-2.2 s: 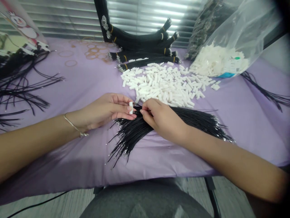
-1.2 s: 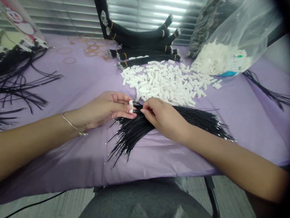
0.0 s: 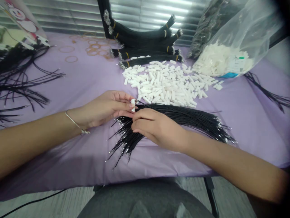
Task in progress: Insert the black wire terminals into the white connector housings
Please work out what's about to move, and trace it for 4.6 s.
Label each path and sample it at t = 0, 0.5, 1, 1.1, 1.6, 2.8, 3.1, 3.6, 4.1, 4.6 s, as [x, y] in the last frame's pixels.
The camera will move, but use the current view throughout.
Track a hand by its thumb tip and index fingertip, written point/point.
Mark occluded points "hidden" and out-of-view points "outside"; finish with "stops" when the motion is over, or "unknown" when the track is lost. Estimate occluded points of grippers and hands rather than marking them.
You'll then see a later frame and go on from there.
white connector housing: [133, 105] [133, 106] [133, 106] [133, 105] [130, 99] [129, 96] [129, 96] [130, 96] [130, 97] [134, 105]
small bunch of black wires: [142, 105] [143, 107] [143, 106] [143, 106] [140, 100] [138, 98] [139, 99] [140, 100] [141, 100] [144, 105]
left hand: [137, 107]/[138, 103] [137, 108]/[138, 103] [137, 109]/[138, 103] [137, 109]/[138, 103] [135, 102]/[136, 98] [132, 99]/[133, 95] [132, 99]/[133, 94] [134, 99]/[134, 95] [133, 99]/[134, 94] [137, 110]/[139, 106]
right hand: [134, 130]/[133, 131] [148, 111]/[147, 114] [145, 112]/[145, 113] [145, 112]/[144, 113] [140, 113]/[136, 111] [140, 115]/[139, 117] [141, 110]/[140, 111] [141, 113]/[139, 111] [142, 114]/[141, 111] [148, 108]/[148, 110]

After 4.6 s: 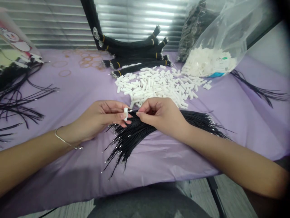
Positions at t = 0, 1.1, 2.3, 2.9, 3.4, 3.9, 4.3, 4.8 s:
white connector housing: [126, 114] [128, 120] [128, 117] [129, 118] [129, 118] [129, 118] [128, 117] [122, 106]
small bunch of black wires: [135, 113] [136, 119] [137, 115] [137, 116] [137, 115] [136, 116] [137, 114] [144, 110]
left hand: [129, 118]/[131, 113] [133, 124]/[133, 119] [131, 122]/[133, 115] [132, 121]/[134, 116] [132, 122]/[135, 116] [133, 122]/[135, 117] [133, 122]/[134, 117] [126, 107]/[126, 104]
right hand: [139, 115]/[140, 117] [137, 119]/[137, 122] [142, 118]/[143, 120] [143, 118]/[143, 120] [143, 119]/[143, 121] [140, 117]/[140, 120] [139, 115]/[138, 118] [121, 146]/[122, 125]

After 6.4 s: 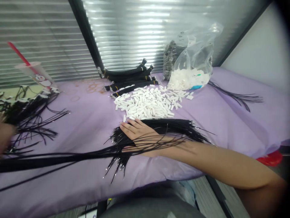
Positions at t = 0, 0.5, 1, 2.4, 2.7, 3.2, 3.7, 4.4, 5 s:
white connector housing: hidden hidden hidden [126, 124] [126, 120] [120, 111] [120, 113] [116, 124] [116, 124]

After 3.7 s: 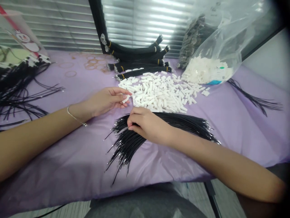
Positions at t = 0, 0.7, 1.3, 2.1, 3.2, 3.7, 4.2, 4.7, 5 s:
white connector housing: [126, 99] [123, 112] [123, 112] [125, 116] [123, 113] [127, 118] stops
left hand: [129, 98]/[133, 95] [124, 111]/[127, 108] [124, 110]/[126, 108] [128, 115]/[128, 113] [126, 112]/[127, 109] [129, 119]/[131, 116] stops
right hand: [130, 127]/[131, 129] [133, 122]/[136, 126] [137, 117]/[142, 124] [135, 120]/[139, 126] [140, 115]/[138, 119] [137, 122]/[137, 125] [138, 122]/[138, 125] [137, 122]/[139, 127] [136, 122]/[139, 128]

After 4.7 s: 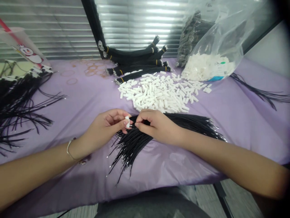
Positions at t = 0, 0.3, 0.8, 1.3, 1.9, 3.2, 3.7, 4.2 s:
white connector housing: [128, 122] [128, 122] [128, 122] [124, 115] [122, 113] [123, 115] stops
left hand: [131, 122]/[131, 119] [131, 122]/[131, 118] [131, 120]/[131, 117] [127, 114]/[125, 110] [124, 112]/[123, 109] [125, 114]/[129, 111] stops
right hand: [138, 125]/[140, 130] [137, 125]/[140, 131] [134, 124]/[135, 128] [129, 127]/[130, 129] [129, 124]/[129, 126] [141, 114]/[144, 118] stops

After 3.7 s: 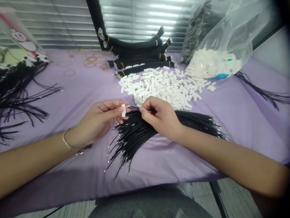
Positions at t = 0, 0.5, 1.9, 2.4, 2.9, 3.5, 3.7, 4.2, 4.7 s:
white connector housing: [124, 110] [124, 111] [125, 114] [125, 116] [127, 117] [128, 119] [128, 119] [128, 117] [128, 117]
left hand: [126, 109]/[130, 108] [127, 109]/[131, 108] [128, 113]/[131, 111] [129, 115]/[131, 113] [130, 116]/[133, 114] [132, 118]/[134, 115] [133, 119]/[135, 116] [132, 117]/[134, 112] [132, 117]/[131, 112]
right hand: [143, 111]/[145, 114] [142, 112]/[145, 115] [142, 114]/[143, 118] [140, 115]/[139, 119] [139, 115]/[140, 121] [138, 117]/[139, 121] [137, 116]/[138, 121] [137, 116]/[137, 115] [141, 113]/[138, 116]

